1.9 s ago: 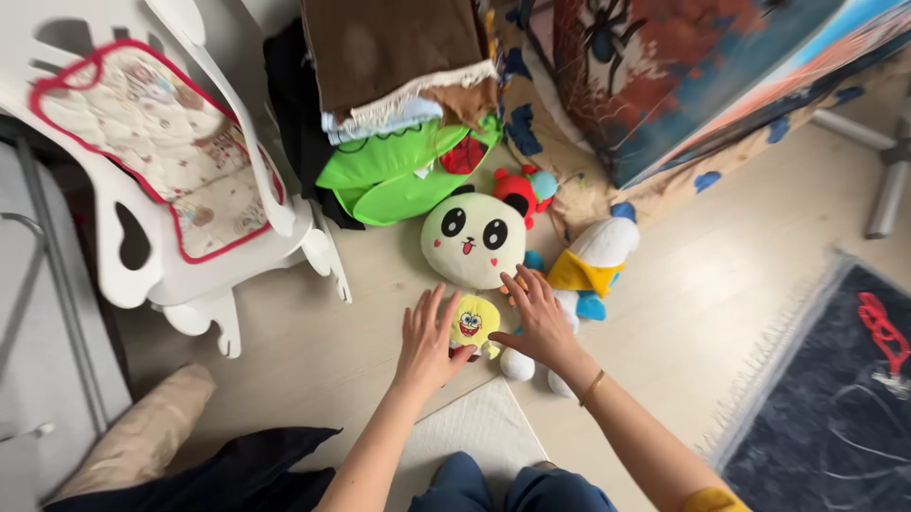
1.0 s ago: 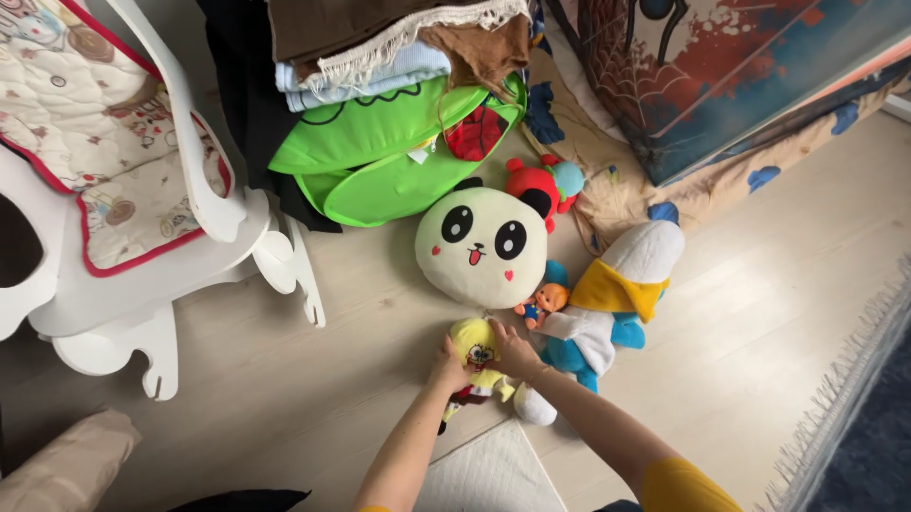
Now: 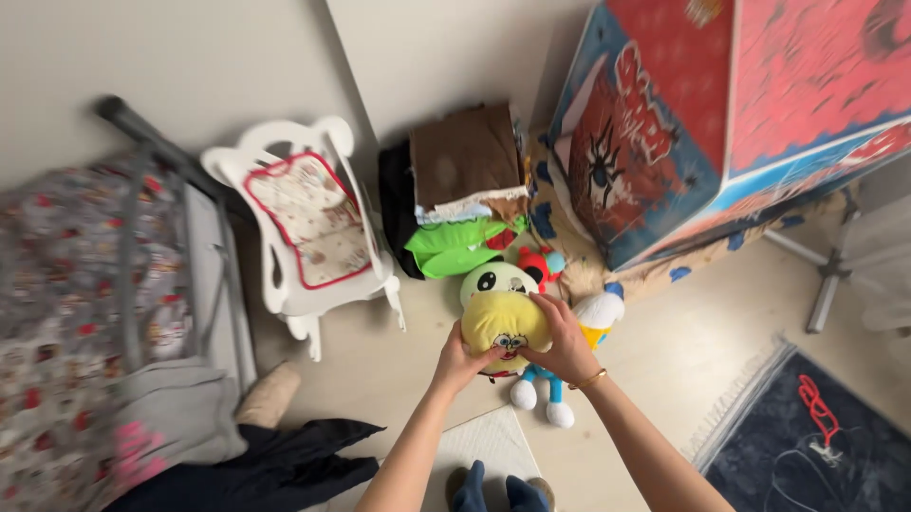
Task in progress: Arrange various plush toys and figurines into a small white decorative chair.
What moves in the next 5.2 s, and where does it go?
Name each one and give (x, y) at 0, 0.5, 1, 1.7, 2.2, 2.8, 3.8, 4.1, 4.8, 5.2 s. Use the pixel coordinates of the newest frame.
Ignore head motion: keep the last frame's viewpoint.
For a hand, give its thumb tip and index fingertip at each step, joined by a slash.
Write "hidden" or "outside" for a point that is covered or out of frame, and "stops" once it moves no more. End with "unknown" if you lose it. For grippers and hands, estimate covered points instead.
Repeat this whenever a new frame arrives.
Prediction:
yellow SpongeBob plush: (505, 329) (615, 390) outside outside outside outside outside outside (174, 173) (281, 204)
left hand: (502, 349)/(478, 316) (589, 465)/(487, 318) outside outside outside outside outside outside (156, 203)/(146, 184) (271, 217)/(260, 209)
right hand: (520, 351)/(531, 294) (657, 456)/(749, 274) outside/(904, 447) outside/(350, 431) outside outside outside (33, 273)/(49, 142) (217, 218)/(233, 180) (299, 223)/(308, 218)

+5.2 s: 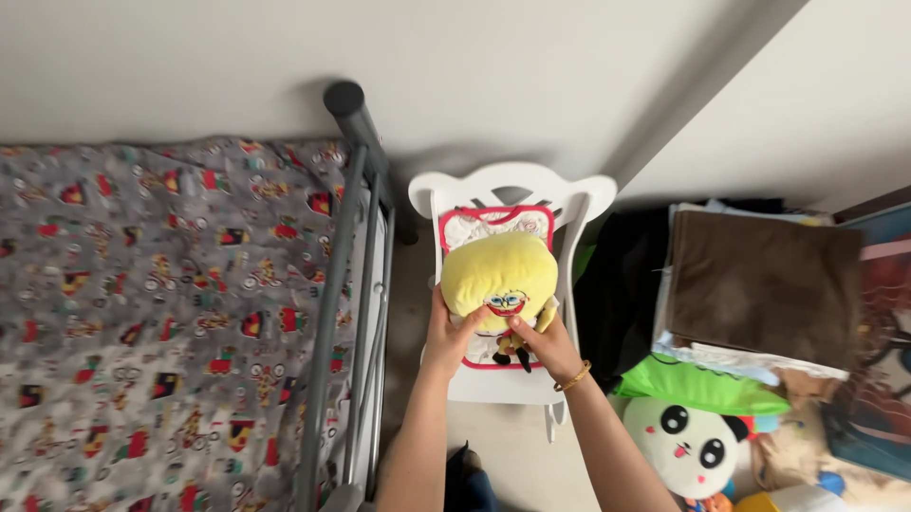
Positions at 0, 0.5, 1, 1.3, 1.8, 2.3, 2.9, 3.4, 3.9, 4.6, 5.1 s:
yellow SpongeBob plush: (500, 286) (481, 279) (470, 275) (469, 274) (465, 284) (442, 288) stops
left hand: (485, 307)/(461, 276) (473, 296)/(449, 279) (462, 290)/(437, 277) (460, 290)/(438, 277) (464, 312)/(441, 305) (504, 362)/(480, 333) outside unknown
right hand: (511, 317)/(515, 303) (487, 298)/(490, 288) (474, 295)/(475, 289) (470, 296)/(478, 288) (479, 306)/(508, 283) (535, 351)/(558, 311) unknown

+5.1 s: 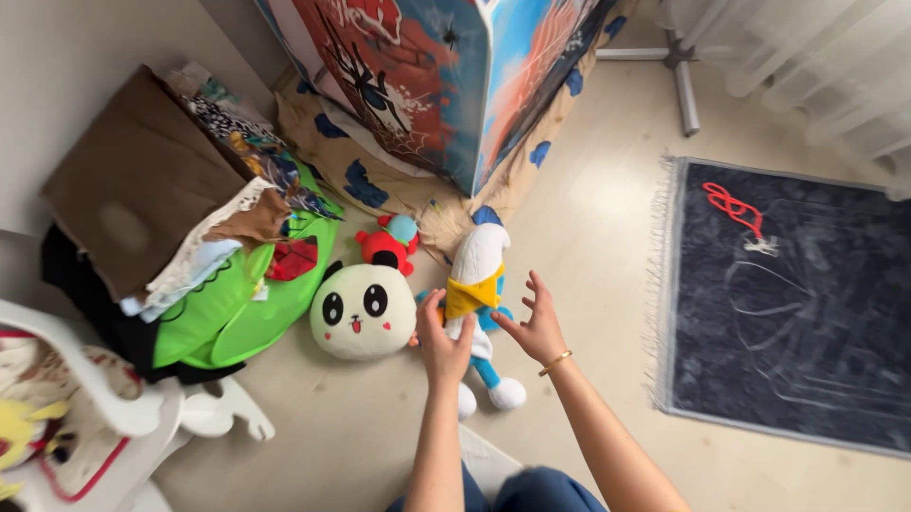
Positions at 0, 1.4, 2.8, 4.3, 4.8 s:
blue Smurf plush with white hat: (474, 302) (475, 289) hidden hidden outside
left hand: (471, 315)/(442, 292) (487, 322)/(464, 303) unknown
right hand: (493, 319)/(534, 270) (471, 315)/(507, 276) unknown

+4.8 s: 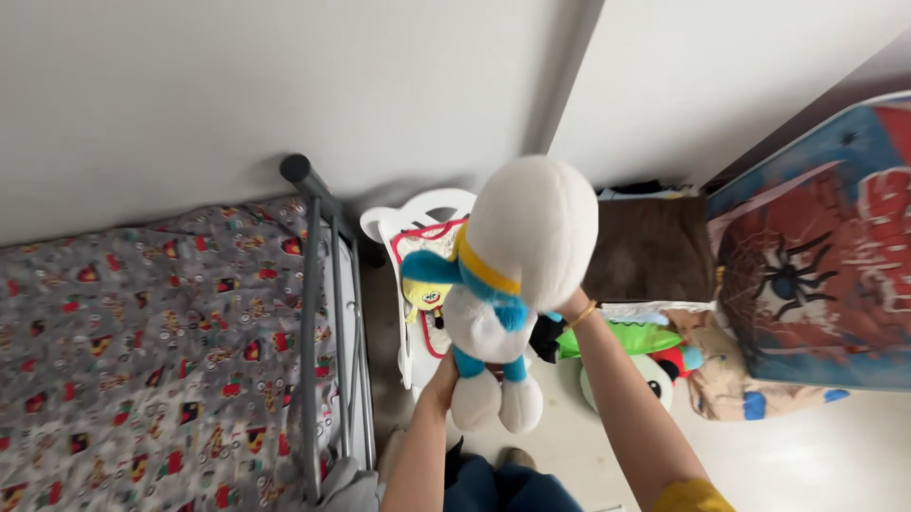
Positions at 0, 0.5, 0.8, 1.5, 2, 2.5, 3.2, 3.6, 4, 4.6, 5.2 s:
blue Smurf plush with white hat: (505, 292) (498, 307) (494, 294) (487, 290) (489, 303) stops
left hand: (468, 332)/(496, 334) (474, 330)/(495, 334) (470, 320)/(485, 321) (475, 324)/(469, 316) (488, 308)/(465, 289) (499, 309)/(482, 292) (494, 318)/(486, 303) (510, 365)/(494, 341) (532, 441)/(511, 397) outside outside
right hand: (527, 294)/(524, 262) (500, 300)/(499, 279) (504, 291)/(503, 280) (502, 286)/(514, 273) (490, 301)/(512, 270) (491, 292)/(512, 258) (502, 306)/(524, 280) (526, 351)/(543, 313) (563, 422)/(595, 362) outside outside

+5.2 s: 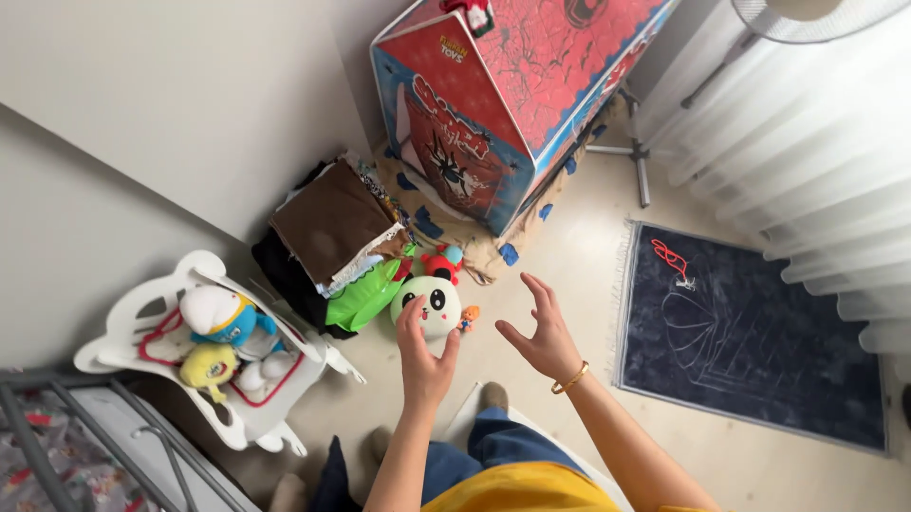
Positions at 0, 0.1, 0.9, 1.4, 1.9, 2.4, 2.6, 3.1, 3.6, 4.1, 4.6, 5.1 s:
round panda face plush: (428, 306) (428, 306) (428, 306) (428, 298) (432, 306) (441, 301) (442, 297) (439, 280) (432, 268) (394, 300) (256, 397) (148, 453)
left hand: (456, 331)/(421, 296) (470, 328)/(435, 296) (443, 309)/(424, 288) (425, 314)/(411, 298) (420, 310)/(397, 314) (429, 310)/(414, 307) (430, 307)/(410, 304) (418, 296)/(394, 293) (395, 303)/(357, 293) (371, 356)/(318, 353) (236, 463)/(181, 453) outside
right hand: (498, 326)/(521, 273) (508, 317)/(530, 264) (461, 294)/(476, 265) (445, 302)/(453, 280) (445, 305)/(453, 286) (456, 301)/(461, 278) (459, 298)/(464, 272) (466, 282)/(472, 244) (482, 272)/(479, 213) (457, 292)/(441, 230) (324, 381)/(296, 318) (230, 432)/(197, 370)

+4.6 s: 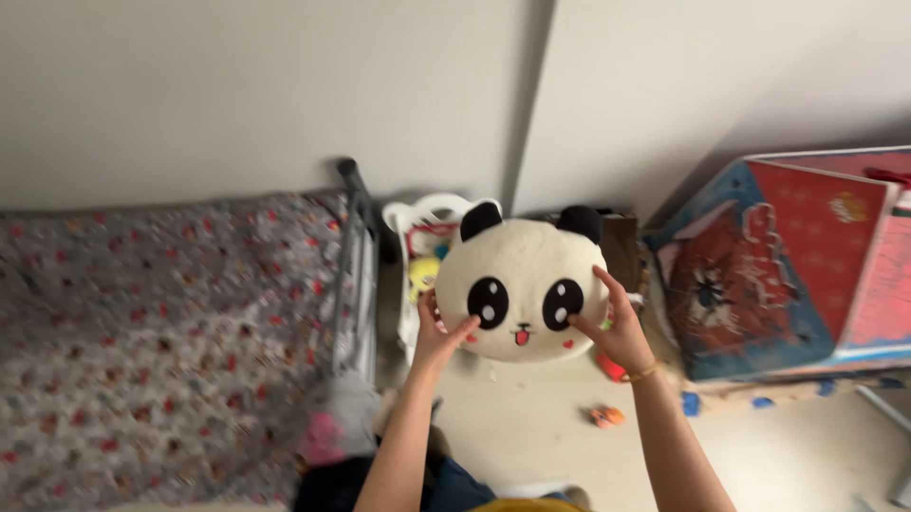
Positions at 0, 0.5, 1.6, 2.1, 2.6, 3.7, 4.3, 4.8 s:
yellow SpongeBob plush: (423, 276) hidden hidden hidden hidden (459, 284) (469, 297) (469, 290)
round panda face plush: (522, 290) (441, 266) (456, 251) (451, 257) (429, 261) (432, 238) (431, 260) (436, 260)
left hand: (475, 317)/(437, 284) (399, 297)/(365, 262) (439, 269)/(419, 257) (431, 273)/(411, 264) (414, 282)/(393, 278) (410, 264)/(391, 258) (421, 279)/(406, 277) (437, 274)/(409, 267)
right hand: (569, 320)/(592, 265) (487, 296)/(507, 245) (481, 264)/(488, 237) (475, 267)/(484, 242) (468, 276)/(469, 262) (471, 289)/(468, 278) (481, 295)/(476, 284) (480, 287)/(476, 273)

